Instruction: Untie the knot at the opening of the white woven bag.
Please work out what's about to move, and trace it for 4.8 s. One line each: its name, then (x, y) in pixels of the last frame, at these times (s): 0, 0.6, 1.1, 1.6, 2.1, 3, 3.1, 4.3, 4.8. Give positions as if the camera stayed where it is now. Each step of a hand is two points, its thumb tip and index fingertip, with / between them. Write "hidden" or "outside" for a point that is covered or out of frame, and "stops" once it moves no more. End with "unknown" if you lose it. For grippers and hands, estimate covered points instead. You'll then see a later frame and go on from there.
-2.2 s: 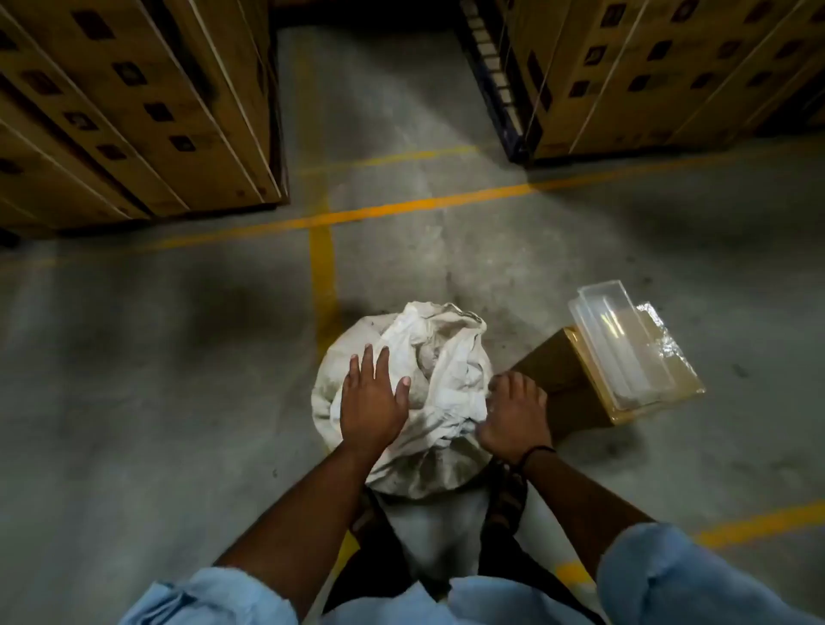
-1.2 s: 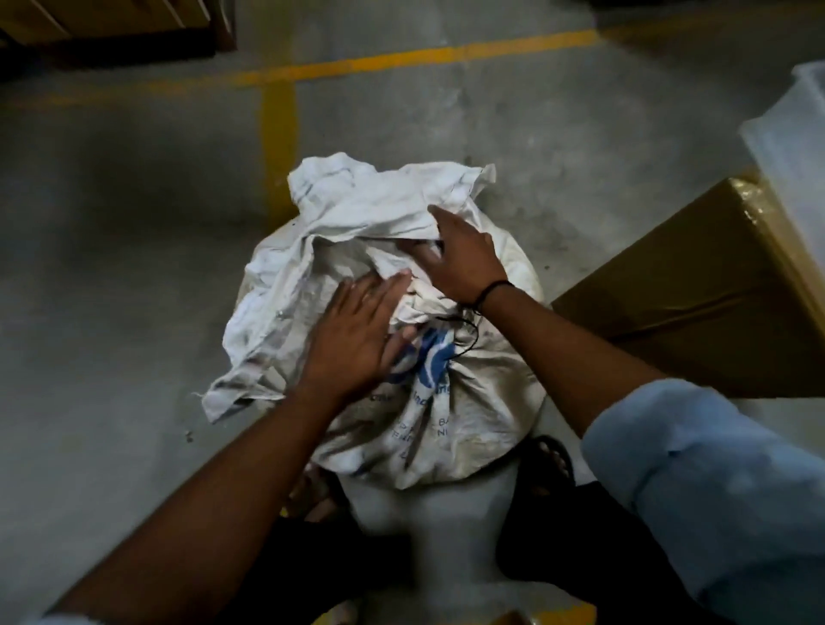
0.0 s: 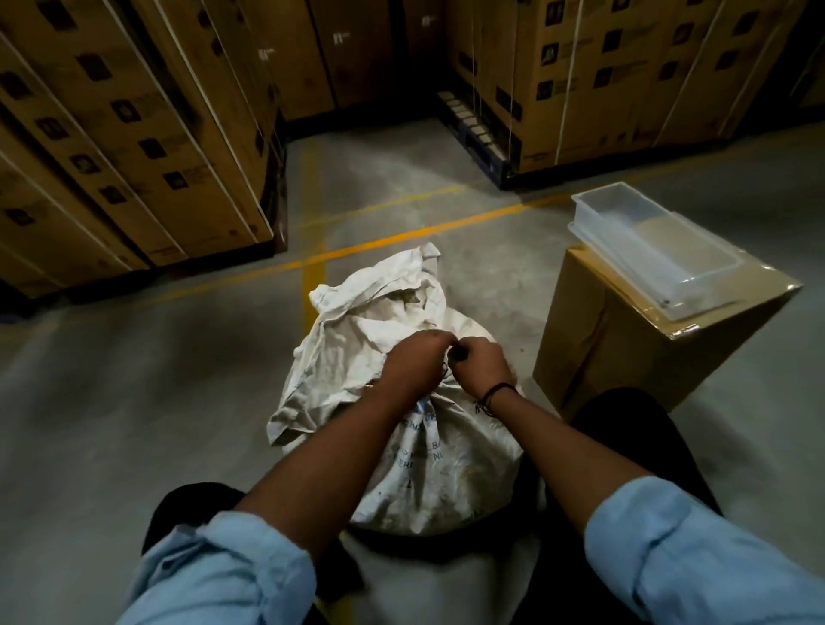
white woven bag: (402, 399) (389, 383) (376, 390) stops
thin black tie rope: (449, 354) (406, 357) (394, 372) (399, 363) (398, 364) (399, 371) (400, 371) (395, 377) (395, 376)
left hand: (436, 362)/(456, 338) (390, 360)/(394, 338) (380, 384)/(388, 354) (373, 373)/(391, 351) (393, 371)/(392, 351) (396, 367)/(399, 379) (397, 368)/(400, 377) (391, 382)/(392, 388) (392, 381)/(388, 388)
right hand: (457, 357)/(452, 364) (432, 358)/(428, 351) (401, 367)/(399, 365) (409, 344)/(404, 351) (405, 353)/(401, 355) (399, 379)/(401, 376) (400, 381)/(402, 376) (395, 370)/(396, 367) (401, 367)/(399, 371)

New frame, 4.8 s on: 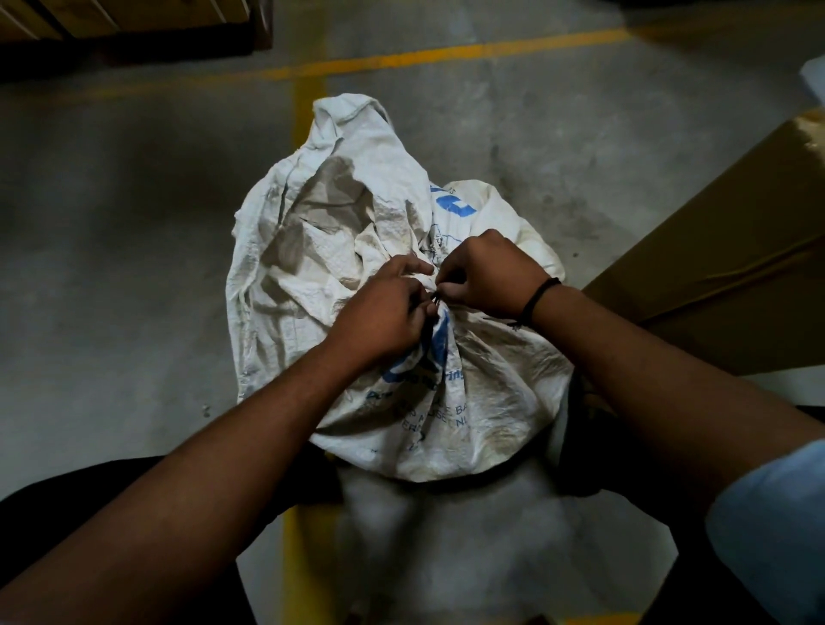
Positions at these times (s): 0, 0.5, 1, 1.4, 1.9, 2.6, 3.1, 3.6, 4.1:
left hand: (429, 306)/(423, 317) (433, 297)/(427, 291) (433, 297)/(427, 293) (439, 285)/(432, 294) (423, 305)/(428, 309) (431, 303)/(432, 288) (426, 299)/(420, 295) (426, 312)/(418, 309) (433, 303)/(423, 308)

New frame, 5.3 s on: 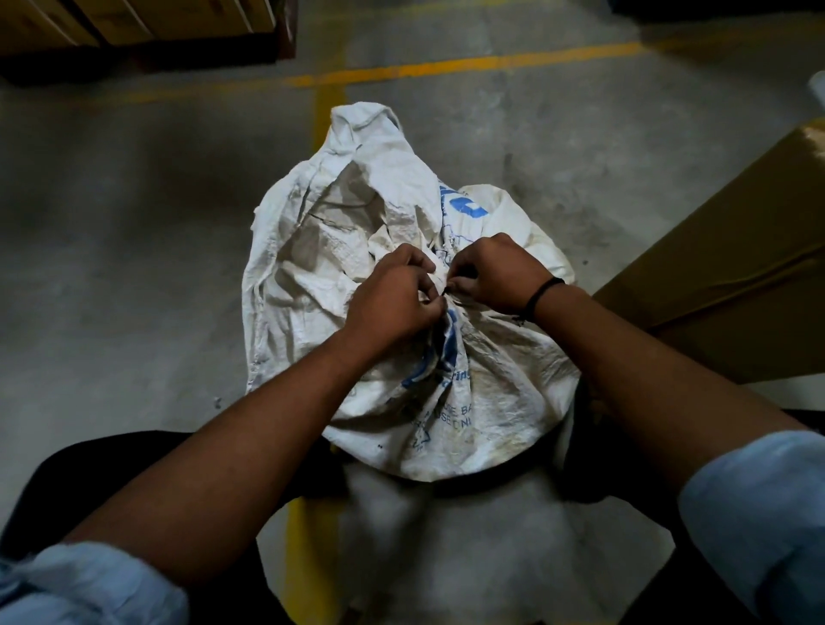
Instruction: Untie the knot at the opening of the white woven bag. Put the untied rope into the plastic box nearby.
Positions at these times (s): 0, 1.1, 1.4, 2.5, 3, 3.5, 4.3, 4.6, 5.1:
white woven bag: (407, 314) (408, 315) (409, 316) (427, 309) stops
thin black tie rope: (446, 292) (451, 281) (451, 272) (448, 227) (498, 201) (544, 191) outside outside outside
left hand: (444, 300)/(431, 305) (442, 302)/(447, 272) (412, 320)/(444, 259) (445, 220)/(456, 233) (469, 164)/(491, 163) (484, 124)/(503, 118) outside outside outside
right hand: (452, 283)/(451, 284) (454, 294)/(452, 286) (455, 279)/(454, 277) (461, 248)/(460, 259) (519, 236)/(512, 248) (586, 266)/(588, 269) outside outside outside

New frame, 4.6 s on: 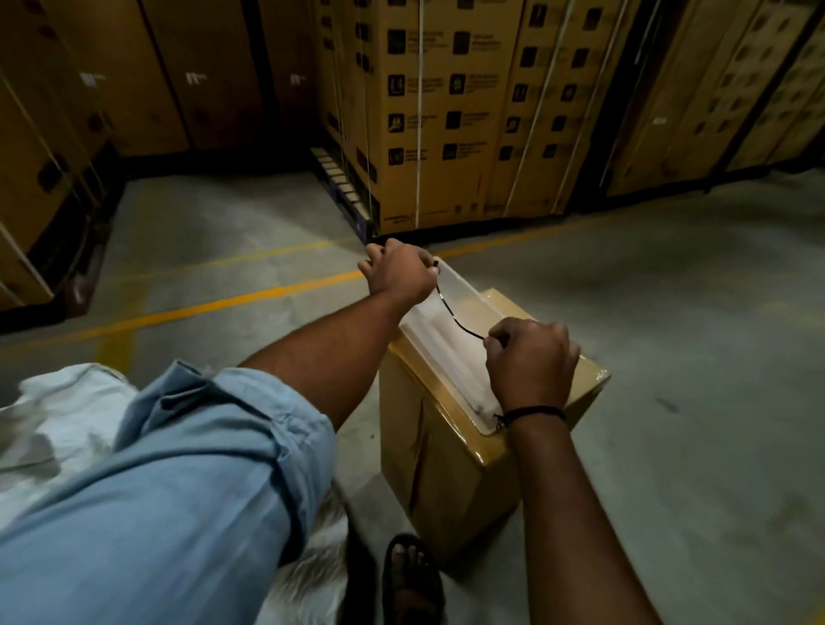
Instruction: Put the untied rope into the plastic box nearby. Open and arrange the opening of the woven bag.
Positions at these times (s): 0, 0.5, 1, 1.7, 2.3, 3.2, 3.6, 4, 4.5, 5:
white woven bag: (71, 419) (71, 419) (71, 419) outside outside outside outside outside outside outside
thin black tie rope: (454, 317) (479, 349) stops
left hand: (436, 265)/(430, 266) (435, 283)/(437, 275) (354, 296)/(359, 298) outside outside outside outside outside outside outside
right hand: (497, 333)/(496, 330) (489, 337)/(502, 330) (392, 336)/(399, 324) outside/(2, 487) outside outside/(1, 429) outside/(27, 509) outside outside (43, 517)/outside

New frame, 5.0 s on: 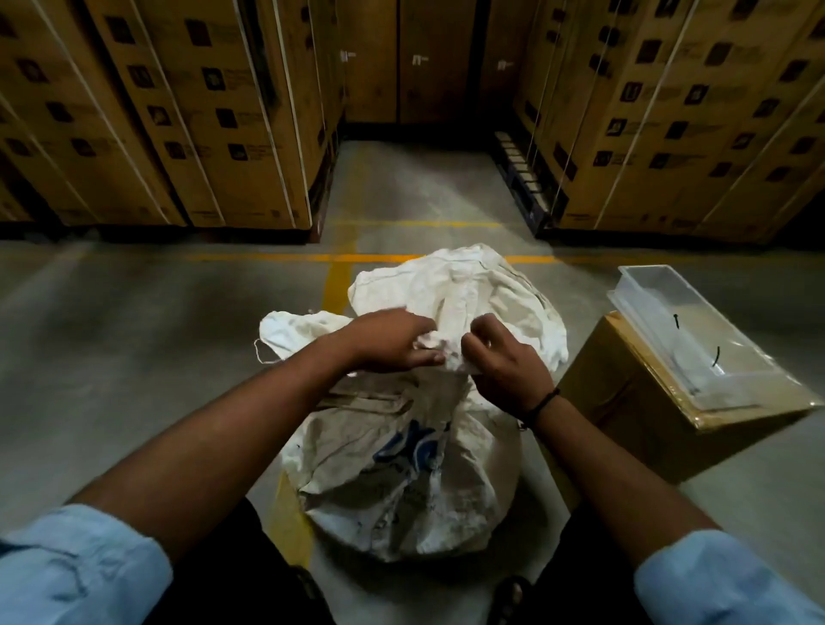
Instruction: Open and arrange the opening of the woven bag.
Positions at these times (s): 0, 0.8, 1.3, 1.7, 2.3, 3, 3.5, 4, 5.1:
left hand: (448, 354)/(428, 342) (420, 365)/(438, 353) (398, 351)/(413, 339) (405, 379)/(399, 354) (380, 373)/(384, 348) (436, 396)/(430, 369) (414, 391)/(413, 358) (418, 408)/(424, 382) (382, 426)/(385, 382)
right hand: (476, 354)/(472, 343) (450, 385)/(462, 349) (446, 391)/(434, 338) (483, 346)/(507, 328) (443, 405)/(441, 363) (455, 421)/(447, 365) (485, 430)/(458, 388) (430, 414)/(444, 366) (511, 397)/(487, 363)

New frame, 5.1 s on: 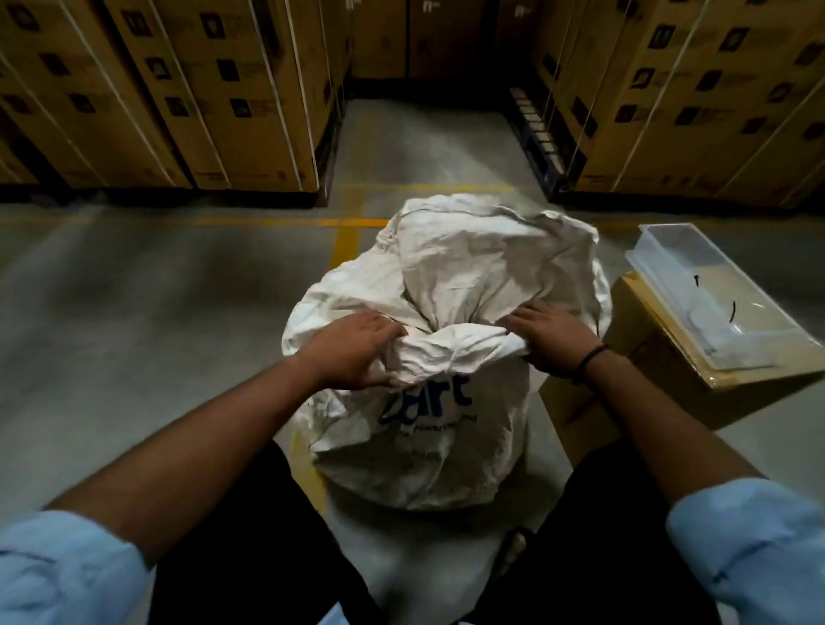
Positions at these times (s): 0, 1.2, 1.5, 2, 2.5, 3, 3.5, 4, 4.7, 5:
white woven bag: (436, 354) (436, 358) (437, 359) (428, 391) (433, 408) (424, 408) (426, 403) (424, 390) (411, 375) (414, 369)
left hand: (395, 381)/(397, 338) (427, 293)/(419, 291) (419, 321)/(402, 269) (411, 366)/(413, 301) (416, 309)/(410, 320) (410, 295)/(388, 300) (393, 317)/(393, 329) (416, 308)/(408, 283) (333, 269)/(332, 290) (425, 284)/(422, 258)
right hand: (524, 355)/(499, 321) (459, 355)/(445, 323) (422, 413)/(419, 355) (447, 319)/(462, 276) (435, 322)/(441, 312) (423, 311)/(429, 338) (420, 328)/(436, 304) (415, 285)/(433, 306) (426, 292)/(457, 310) (442, 242)/(445, 281)

